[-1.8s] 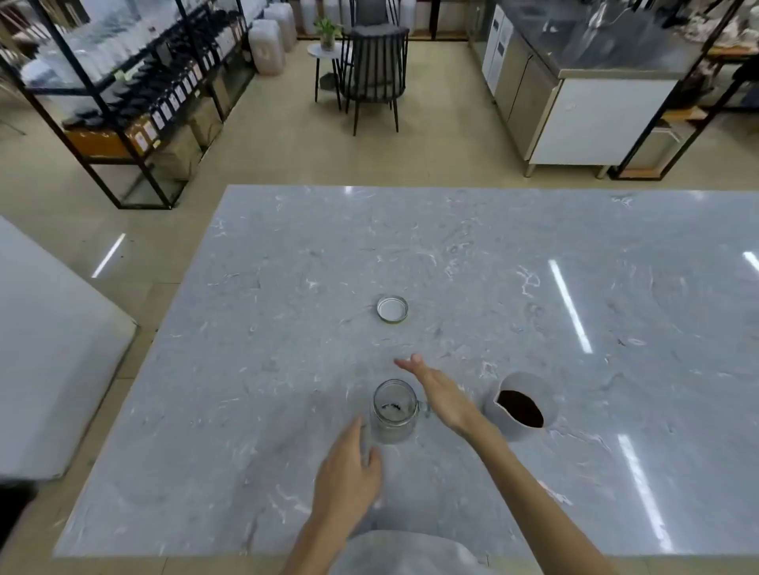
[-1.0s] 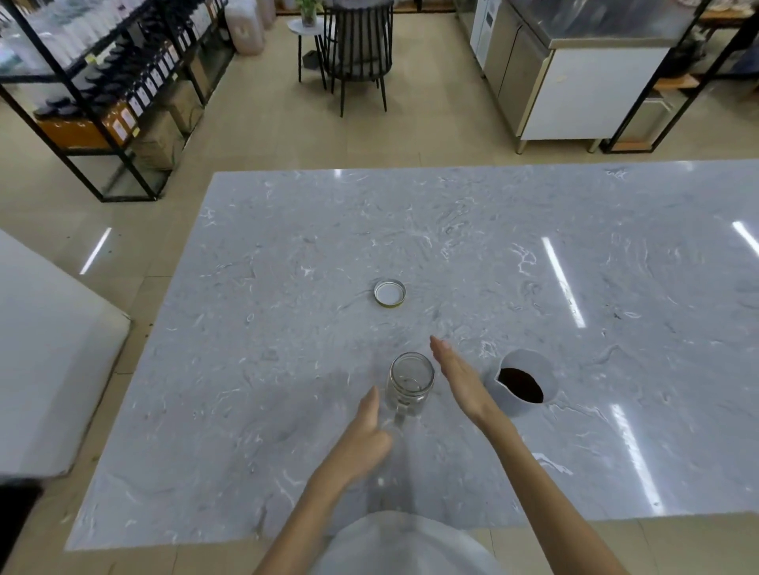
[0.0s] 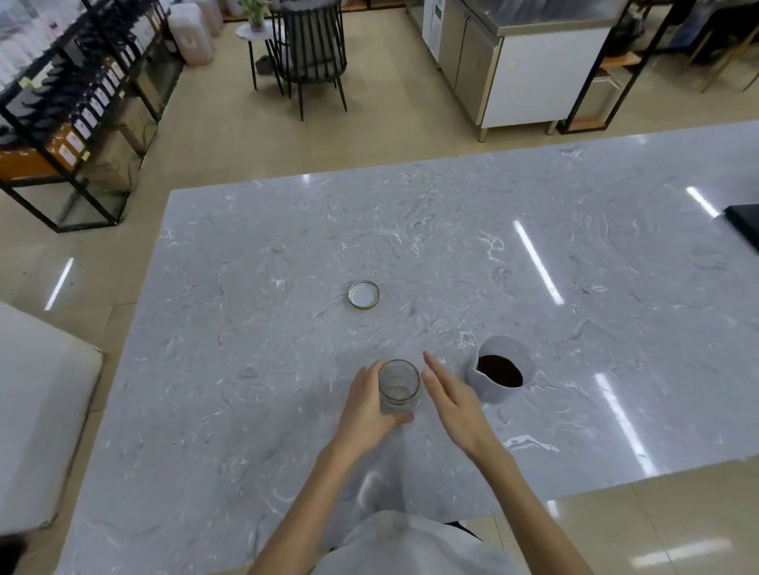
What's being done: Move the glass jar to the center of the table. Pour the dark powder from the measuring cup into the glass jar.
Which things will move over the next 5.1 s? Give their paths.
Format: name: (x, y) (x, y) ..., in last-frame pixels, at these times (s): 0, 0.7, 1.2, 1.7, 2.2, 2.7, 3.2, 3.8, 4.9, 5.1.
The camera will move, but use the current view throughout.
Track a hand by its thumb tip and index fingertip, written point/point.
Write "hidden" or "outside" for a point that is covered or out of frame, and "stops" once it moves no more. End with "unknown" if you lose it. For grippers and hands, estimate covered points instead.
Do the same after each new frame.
clear glass jar with handle: (398, 388) (422, 379) (426, 376) (427, 376) (434, 379) (435, 384) (434, 383) (436, 380) (428, 378) (428, 377)
translucent plastic measuring cup: (500, 369) (496, 364) (506, 369) (507, 380) (507, 380) (502, 378) (499, 382) (490, 382) (513, 365) (507, 362)
left hand: (415, 415)/(390, 364) (431, 403)/(397, 357) (432, 401)/(395, 356) (431, 402)/(395, 358) (433, 403)/(398, 361) (435, 408)/(398, 366) (436, 407)/(398, 366) (439, 410)/(402, 367) stops
right hand: (424, 370)/(420, 351) (482, 386)/(499, 330) (491, 388)/(513, 335) (520, 386)/(540, 328) (546, 385)/(553, 362) (537, 354)/(538, 336) (518, 363)/(520, 334) (472, 406)/(502, 353) (493, 381)/(524, 339) (486, 381)/(518, 338)

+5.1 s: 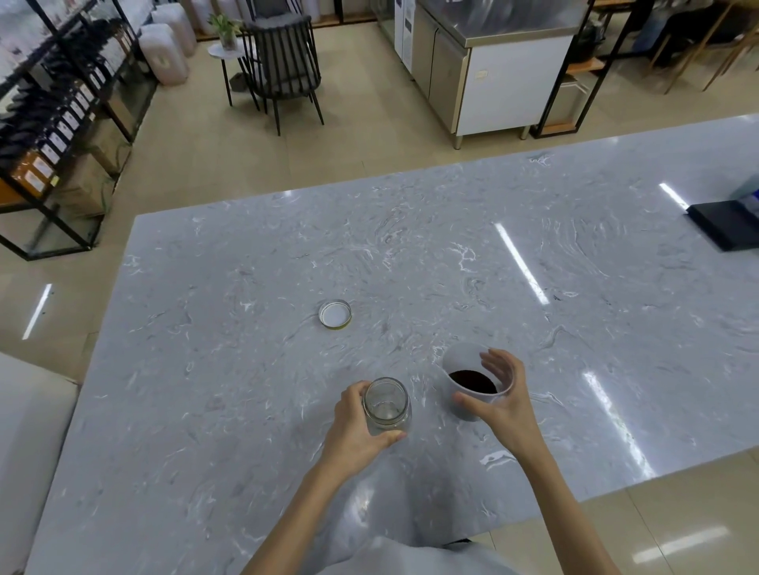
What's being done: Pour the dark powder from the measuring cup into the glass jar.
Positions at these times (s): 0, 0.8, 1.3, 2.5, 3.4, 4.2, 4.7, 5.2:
clear glass jar with handle: (387, 405) (389, 404) (391, 402) (402, 176) (409, 46) (415, 48) (419, 51) (421, 52)
translucent plastic measuring cup: (476, 378) (481, 376) (476, 367) (478, 55) hidden outside outside outside
left hand: (407, 436)/(372, 388) (408, 439)/(384, 381) (411, 434)/(388, 384) (442, 177)/(388, 153) outside/(391, 23) outside/(391, 20) (496, 6)/(392, 23) (496, 2)/(393, 29)
right hand: (456, 399)/(486, 353) (463, 396)/(497, 360) (454, 386)/(498, 344) (472, 121)/(467, 10) unknown

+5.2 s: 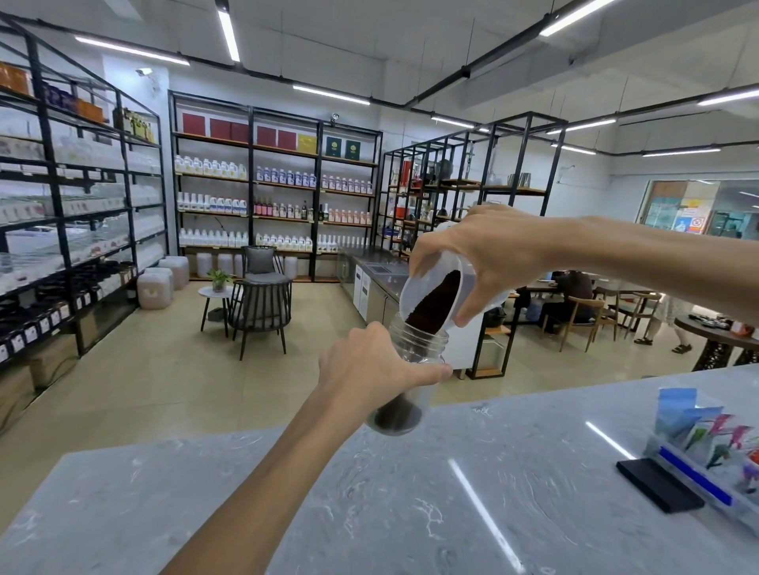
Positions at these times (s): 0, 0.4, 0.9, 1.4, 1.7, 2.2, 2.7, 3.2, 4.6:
clear glass jar with handle: (406, 379) (403, 374) (404, 373) (407, 374) (410, 372) (410, 373) (420, 373) (444, 382) (453, 383)
translucent plastic measuring cup: (438, 290) (435, 285) (434, 286) (439, 285) (442, 285) (441, 283) (449, 285) (475, 288) (480, 291)
left hand: (451, 365)/(386, 360) (450, 360)/(384, 357) (448, 360)/(384, 354) (452, 361)/(387, 360) (454, 360)/(391, 358) (453, 358)/(389, 356) (464, 357)/(399, 357) (492, 366)/(426, 356) (498, 362)/(432, 360)
right hand: (451, 329)/(407, 269) (449, 325)/(404, 266) (450, 326)/(402, 267) (455, 325)/(406, 266) (460, 326)/(410, 266) (459, 325)/(420, 276) (461, 323)/(425, 277) (495, 328)/(436, 274) (503, 330)/(440, 278)

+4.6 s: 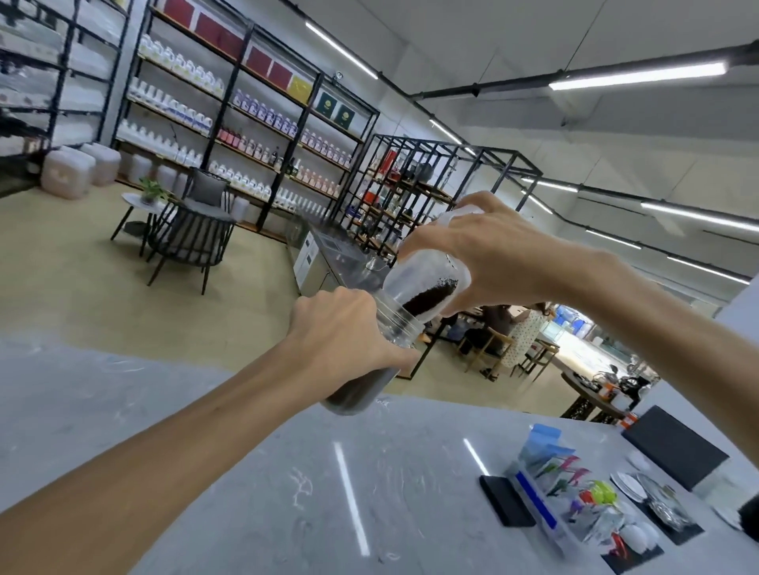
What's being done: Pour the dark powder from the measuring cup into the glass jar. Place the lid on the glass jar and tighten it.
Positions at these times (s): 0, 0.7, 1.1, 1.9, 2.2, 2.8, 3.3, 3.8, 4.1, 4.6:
clear glass jar with handle: (371, 359) (366, 352) (358, 352) (347, 357) (346, 361) (325, 377) (146, 548) outside outside outside
translucent plastic measuring cup: (429, 277) (421, 275) (413, 276) (404, 282) (409, 267) (386, 312) (276, 534) outside outside outside
left hand: (421, 351)/(359, 330) (417, 343)/(357, 322) (411, 338)/(350, 319) (398, 346)/(337, 325) (394, 350)/(334, 335) (374, 369)/(322, 349) (181, 564)/(145, 508) outside outside outside
right hand: (436, 323)/(396, 251) (443, 310)/(389, 244) (433, 303)/(380, 246) (424, 306)/(374, 248) (418, 309)/(374, 246) (397, 349)/(362, 275) (278, 542)/(310, 477) outside outside outside

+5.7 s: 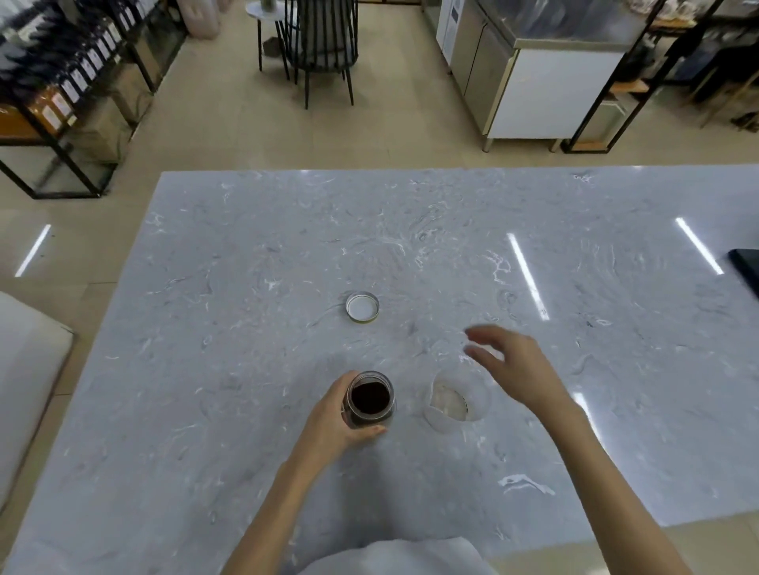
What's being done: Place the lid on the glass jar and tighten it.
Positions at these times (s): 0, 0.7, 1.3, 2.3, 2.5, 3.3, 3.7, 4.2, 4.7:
gold metal jar lid: (362, 306) (350, 302) (402, 360) (354, 393) (354, 396) (357, 395) (349, 397) stops
left hand: (390, 427)/(368, 377) (381, 428)/(363, 380) (385, 429)/(363, 376) (377, 426)/(365, 375) (372, 428)/(365, 378) (377, 420)/(370, 378) (384, 423)/(367, 375) stops
right hand: (465, 349)/(465, 333) (345, 304)/(350, 282) (421, 352)/(404, 348) (354, 413)/(368, 364) (353, 417)/(365, 366) (332, 413)/(382, 365) (358, 384)/(387, 343) (355, 439)/(380, 391) (338, 355)/(333, 353)

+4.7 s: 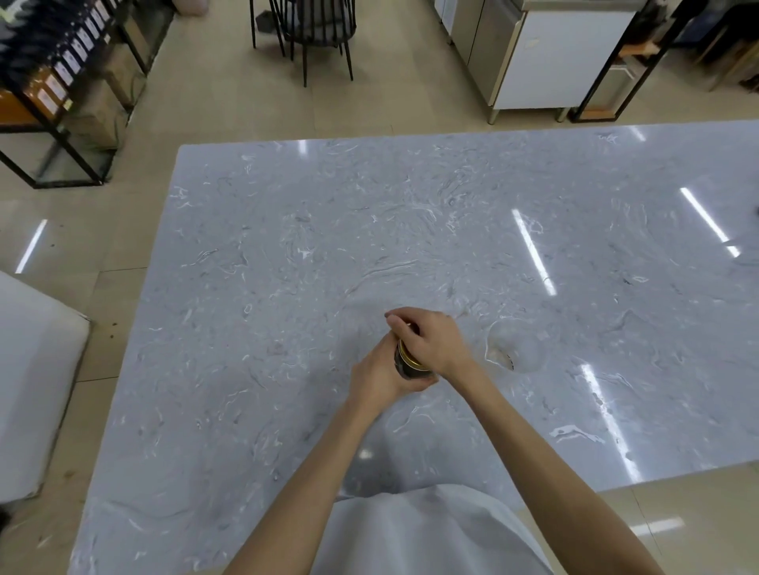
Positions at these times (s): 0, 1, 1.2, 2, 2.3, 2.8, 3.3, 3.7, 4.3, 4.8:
clear glass jar with handle: (414, 356) (394, 375) (384, 382) (386, 406) (396, 397) (401, 391) (404, 415) (418, 410) (415, 311) (401, 233)
translucent plastic measuring cup: (511, 347) (511, 347) (511, 347) (511, 347) (511, 347) (511, 347) (511, 347) (501, 321) (489, 292) (486, 215)
gold metal jar lid: (414, 346) (397, 364) (388, 373) (392, 404) (403, 388) (407, 380) (409, 404) (418, 402) (413, 303) (397, 222)
left hand: (441, 376)/(414, 329) (412, 383)/(407, 352) (399, 383)/(405, 365) (400, 404)/(402, 383) (403, 397)/(390, 381) (411, 400)/(395, 375) (435, 447)/(375, 379) (440, 432)/(410, 372) (438, 338)/(411, 293) (421, 254)/(390, 215)
right hand: (393, 313)/(385, 314) (379, 362)/(375, 349) (367, 365)/(367, 359) (375, 406)/(370, 399) (385, 369)/(383, 370) (386, 365)/(387, 362) (405, 426)/(399, 350) (461, 357)/(495, 302) (481, 316)/(502, 259) (479, 240)/(493, 184)

